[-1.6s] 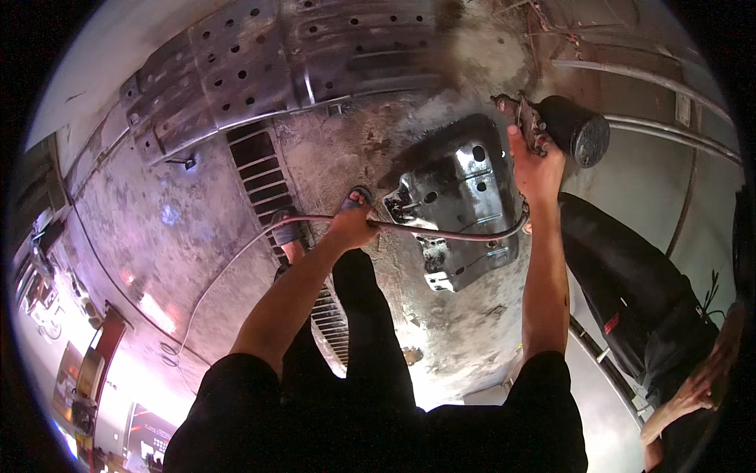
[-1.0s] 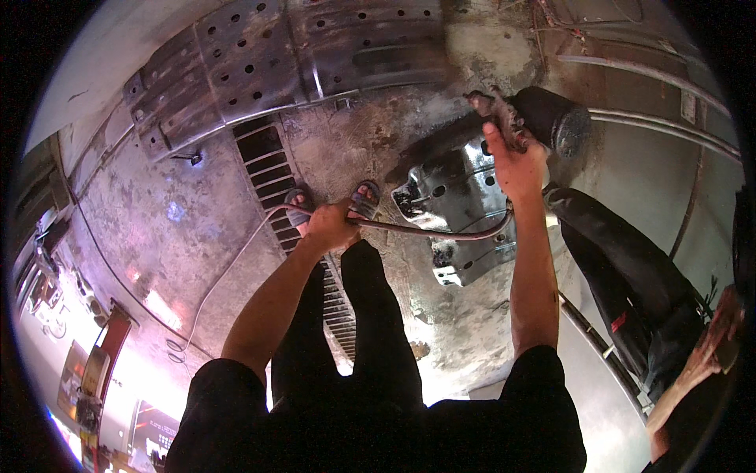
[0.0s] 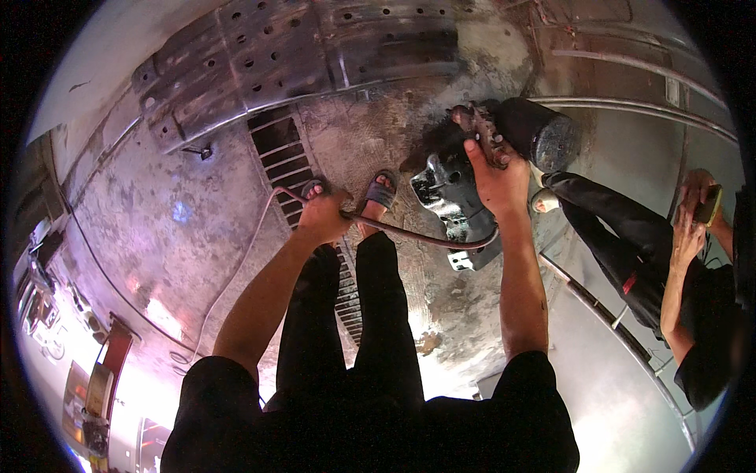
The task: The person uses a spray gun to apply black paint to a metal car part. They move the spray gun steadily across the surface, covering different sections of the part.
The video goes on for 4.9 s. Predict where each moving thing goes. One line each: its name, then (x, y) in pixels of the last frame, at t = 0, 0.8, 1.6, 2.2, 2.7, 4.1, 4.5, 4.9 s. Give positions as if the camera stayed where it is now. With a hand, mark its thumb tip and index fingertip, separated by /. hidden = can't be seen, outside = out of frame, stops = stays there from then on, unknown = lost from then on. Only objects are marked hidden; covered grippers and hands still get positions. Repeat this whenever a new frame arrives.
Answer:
spray gun with black paint cup: (516, 131) (502, 96) (558, 88) (554, 71) (514, 55) (573, 59) (551, 44) (533, 31)
reddish air hose: (357, 219) (341, 213) (374, 188) (378, 165) (356, 178) (414, 133) (399, 140) (386, 145)
left hand: (350, 217)/(347, 200) (334, 211)/(327, 190) (367, 185)/(360, 167) (376, 165)/(365, 145) (350, 175)/(342, 154) (414, 130)/(400, 112) (392, 137)/(384, 116) (384, 143)/(372, 122)
right hand: (468, 142)/(480, 137) (448, 109)/(462, 105) (514, 88)/(527, 96) (513, 72)/(521, 75) (468, 74)/(472, 65) (535, 60)/(546, 70) (515, 51)/(520, 54) (496, 47)/(499, 42)

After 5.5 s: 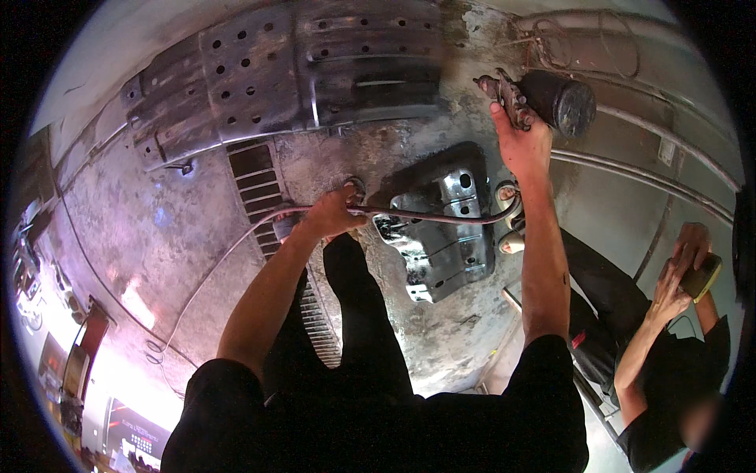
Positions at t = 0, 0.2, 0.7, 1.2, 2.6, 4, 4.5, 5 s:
spray gun with black paint cup: (539, 99) (550, 107) (519, 103) (483, 101) (426, 86) (439, 67) (401, 65) (458, 70)
reddish air hose: (370, 209) (377, 213) (347, 214) (329, 226) (294, 192) (298, 186) (326, 208) (332, 209)
left hand: (363, 219)/(357, 197) (374, 223)/(364, 199) (343, 206)/(334, 197) (325, 217)/(318, 203) (352, 69)/(362, 78) (367, 98)/(363, 84) (360, 240)/(369, 223) (377, 225)/(376, 221)
right hand: (494, 106)/(505, 106) (505, 110)/(516, 114) (470, 107)/(481, 106) (430, 112)/(438, 100) (363, 112)/(378, 98) (381, 87)/(397, 77) (342, 96)/(349, 74) (401, 88)/(413, 77)

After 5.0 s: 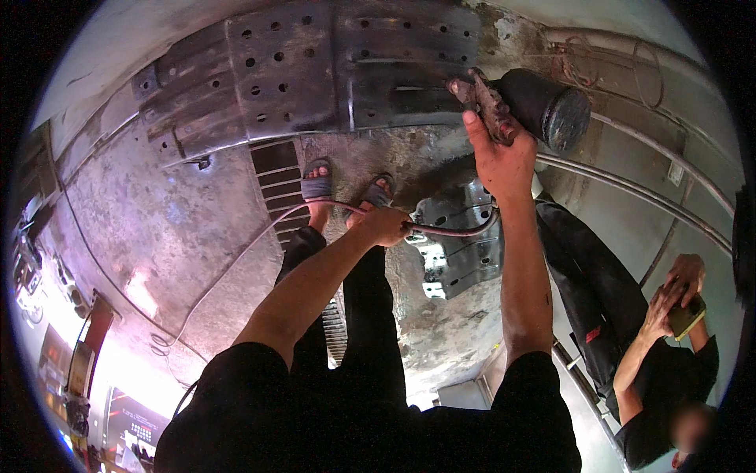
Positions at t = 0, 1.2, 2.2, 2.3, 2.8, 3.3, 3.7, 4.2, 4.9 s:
spray gun with black paint cup: (522, 106) (568, 110) (523, 118) (529, 121) (552, 159) (546, 146) (543, 136) stops
reddish air hose: (365, 213) (422, 212) (394, 227) (399, 226) (413, 242) (407, 237) (407, 232) (404, 233) (401, 238)
left hand: (410, 232)/(407, 226) (440, 219)/(433, 213) (402, 233)/(401, 217) (412, 230)/(409, 213) (508, 118)/(493, 114) (499, 113)/(480, 114) (495, 102)/(474, 106) (489, 98)/(471, 105) (427, 220)/(430, 191)
right hand: (468, 116)/(476, 104) (528, 108)/(535, 115) (473, 128)/(479, 113) (482, 131)/(489, 119) (506, 165)/(513, 151) (501, 152)/(508, 143) (496, 141)/(504, 136) (492, 140)/(499, 130) (495, 142)/(500, 130)

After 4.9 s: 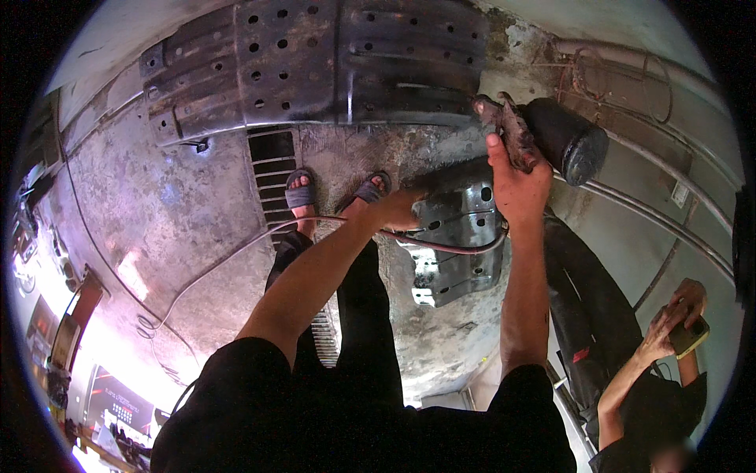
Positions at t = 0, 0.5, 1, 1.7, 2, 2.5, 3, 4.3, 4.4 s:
spray gun with black paint cup: (543, 135) (520, 116) (554, 118) (578, 131) (560, 135) (521, 146) (504, 149) (572, 123) (571, 121)
reddish air hose: (384, 233) (390, 238) (395, 212) (410, 204) (395, 206) (367, 222) (364, 226) (404, 208) (402, 207)
left hand: (417, 221)/(424, 191) (392, 245)/(391, 240) (388, 216)/(387, 201) (402, 206)/(402, 190) (388, 205)/(389, 186) (363, 222)/(359, 203) (359, 225)/(358, 203) (394, 204)/(400, 187) (392, 204)/(398, 187)
right hand: (491, 139)/(498, 127) (460, 130)/(470, 111) (505, 120)/(513, 117) (537, 126)/(548, 135) (517, 133)/(527, 138) (465, 153)/(477, 141) (450, 164)/(463, 150) (533, 124)/(537, 117) (530, 123)/(535, 114)

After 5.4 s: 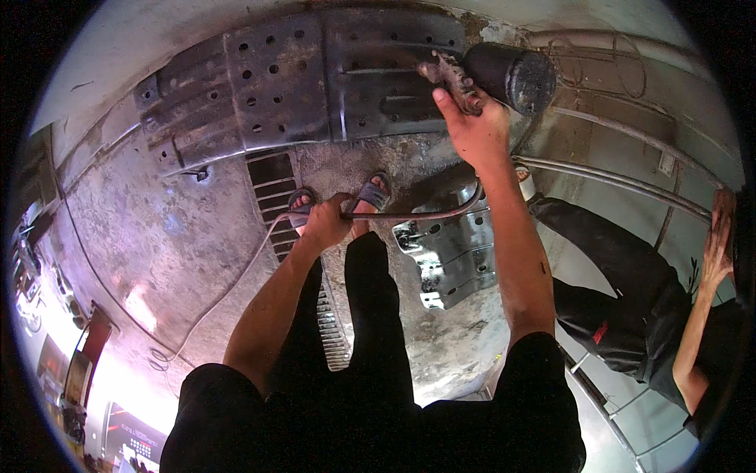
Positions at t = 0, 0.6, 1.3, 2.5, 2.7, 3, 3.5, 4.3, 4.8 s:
spray gun with black paint cup: (490, 78) (541, 84) (537, 74) (507, 43) (523, 51) (542, 57) (538, 48) (455, 8) (522, 42)
reddish air hose: (359, 216) (401, 201) (399, 198) (393, 190) (406, 188) (424, 180) (417, 179) (384, 192) (413, 186)
left hand: (348, 218)/(350, 196) (394, 201)/(390, 183) (391, 199)/(387, 180) (389, 194)/(380, 174) (397, 188)/(392, 174) (418, 185)/(413, 165) (410, 186)/(403, 164) (378, 200)/(365, 177) (404, 190)/(399, 170)
right hand: (437, 94)/(444, 79) (501, 87)/(509, 88) (494, 79)/(502, 78) (463, 56)/(470, 49) (483, 61)/(493, 55) (508, 65)/(517, 65) (497, 52)/(513, 58) (411, 35)/(425, 27) (482, 52)/(492, 50)

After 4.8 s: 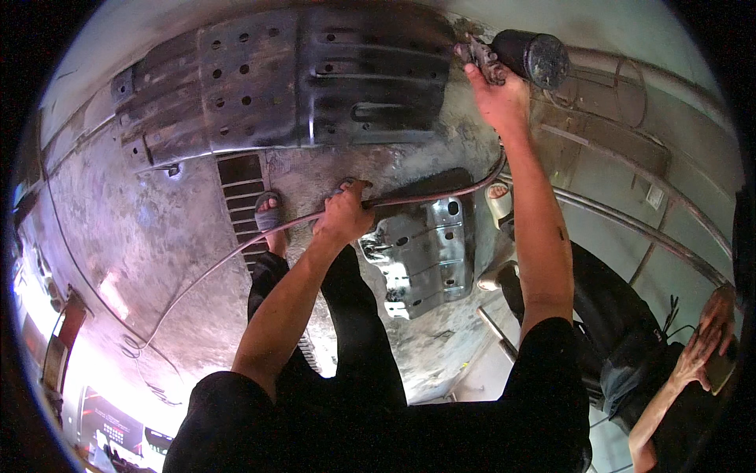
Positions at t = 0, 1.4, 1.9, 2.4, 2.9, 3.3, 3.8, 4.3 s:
spray gun with black paint cup: (513, 58) (498, 197) (451, 239) (363, 251) (329, 253) (254, 254) (310, 245) (258, 236)
reddish air hose: (377, 202) (354, 255) (308, 278) (268, 294) (236, 292) (201, 291) (213, 288) (197, 286)
left hand: (367, 207)/(365, 185) (342, 256)/(348, 233) (296, 279)/(304, 258) (260, 292)/(263, 276) (229, 291)/(231, 273) (195, 289)/(195, 273) (204, 290)/(209, 269) (190, 285)/(193, 268)
right hand: (465, 66)/(478, 64) (461, 194)/(471, 194) (410, 237)/(421, 235) (322, 265)/(340, 245) (285, 259)/(305, 244) (218, 269)/(238, 246) (266, 244)/(293, 232) (219, 244)/(245, 229)

